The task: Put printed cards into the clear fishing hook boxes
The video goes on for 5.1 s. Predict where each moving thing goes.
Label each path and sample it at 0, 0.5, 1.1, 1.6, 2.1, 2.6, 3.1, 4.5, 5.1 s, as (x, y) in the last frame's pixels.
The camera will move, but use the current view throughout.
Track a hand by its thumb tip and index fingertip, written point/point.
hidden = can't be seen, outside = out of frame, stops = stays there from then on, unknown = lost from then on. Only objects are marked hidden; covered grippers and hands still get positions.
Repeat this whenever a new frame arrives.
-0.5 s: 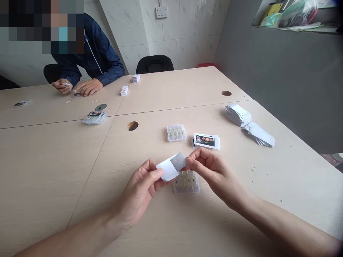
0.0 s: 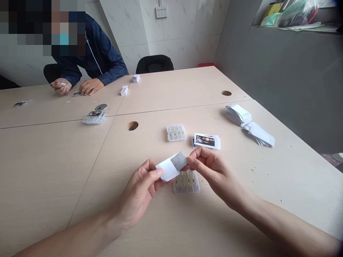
left hand: (163, 168)/(160, 177) (162, 167)/(158, 176) (161, 166)/(162, 173) (166, 166)/(171, 161) (161, 164)/(163, 169) (160, 164)/(162, 171) (160, 164)/(164, 168) (159, 163)/(161, 169) (158, 163)/(160, 170)
right hand: (190, 157)/(190, 166) (190, 157)/(191, 165) (190, 155)/(192, 165) (187, 161)/(187, 169) (186, 162)/(185, 170) (188, 157)/(191, 166) (189, 156)/(192, 165) (191, 155)/(193, 165) (191, 153)/(194, 163)

